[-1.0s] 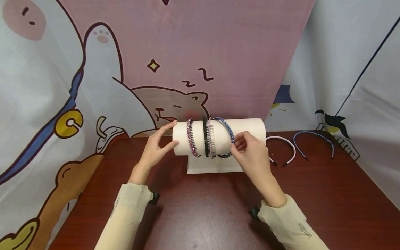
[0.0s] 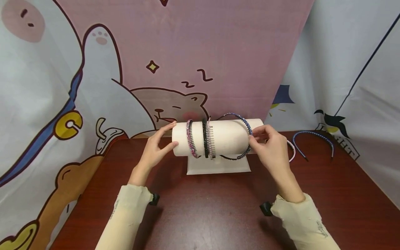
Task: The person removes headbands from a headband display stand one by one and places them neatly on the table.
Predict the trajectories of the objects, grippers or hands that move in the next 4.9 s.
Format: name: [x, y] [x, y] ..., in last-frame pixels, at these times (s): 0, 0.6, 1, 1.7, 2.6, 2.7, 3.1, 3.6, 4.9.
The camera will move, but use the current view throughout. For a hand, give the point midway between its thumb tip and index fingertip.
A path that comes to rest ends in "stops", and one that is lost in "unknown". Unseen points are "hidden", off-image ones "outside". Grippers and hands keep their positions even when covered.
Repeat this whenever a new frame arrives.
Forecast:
black headband with blue beads: [241, 133] [256, 132] [263, 132] [276, 133] [311, 147] [316, 151] [325, 163] [337, 176] [338, 179]
right hand: [257, 135] [275, 127] [282, 127] [298, 124] [329, 136] [331, 139] [337, 146] [343, 157] [347, 164]

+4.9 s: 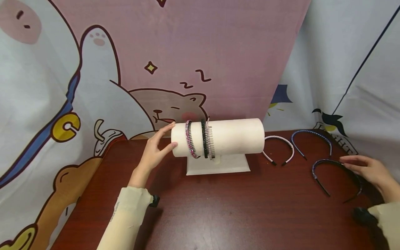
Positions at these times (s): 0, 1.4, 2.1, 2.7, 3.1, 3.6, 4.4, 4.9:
right hand: [346, 162] [357, 159] [345, 149] [332, 138] [319, 135] [299, 136] [246, 145] [225, 158]

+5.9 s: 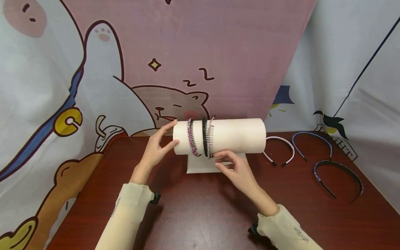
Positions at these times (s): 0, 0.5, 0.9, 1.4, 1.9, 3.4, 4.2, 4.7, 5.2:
light pink toothed headband: [210, 137] [209, 138] [209, 137] [212, 138] [214, 138] [227, 136] [232, 136] [233, 137] [241, 135]
right hand: [219, 161] [216, 156] [214, 153] [218, 151] [220, 150] [235, 143] [242, 143] [244, 142] [256, 138]

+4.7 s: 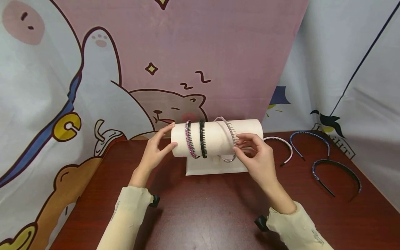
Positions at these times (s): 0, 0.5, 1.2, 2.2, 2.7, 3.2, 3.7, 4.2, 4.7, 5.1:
light pink toothed headband: [230, 138] [238, 136] [248, 134] [267, 131] [286, 146] [289, 152] [290, 169] [292, 181] [296, 186] [294, 186]
right hand: [241, 143] [252, 139] [269, 132] [297, 127] [312, 130] [313, 139] [304, 151] [296, 161] [294, 166] [295, 165]

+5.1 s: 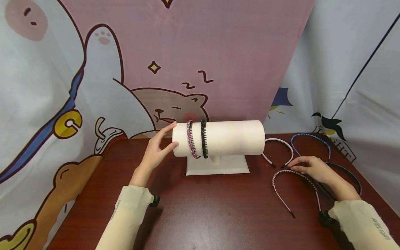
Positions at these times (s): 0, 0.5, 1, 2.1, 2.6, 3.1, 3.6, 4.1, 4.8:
black headband with pink-purple beads: [191, 140] [191, 140] [191, 140] [191, 140] [191, 140] [189, 136] [187, 136] [182, 137] [174, 137]
right hand: [296, 167] [303, 156] [298, 142] [258, 122] stops

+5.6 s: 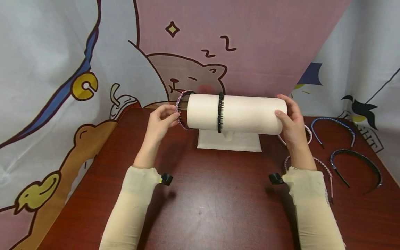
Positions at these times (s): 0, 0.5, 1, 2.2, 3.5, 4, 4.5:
black headband with pink-purple beads: [183, 110] [174, 110] [160, 115] [143, 123] [170, 119] [170, 121] [171, 122]
left hand: [182, 111] [170, 111] [161, 112] [141, 119] [171, 123] [177, 127] [182, 128]

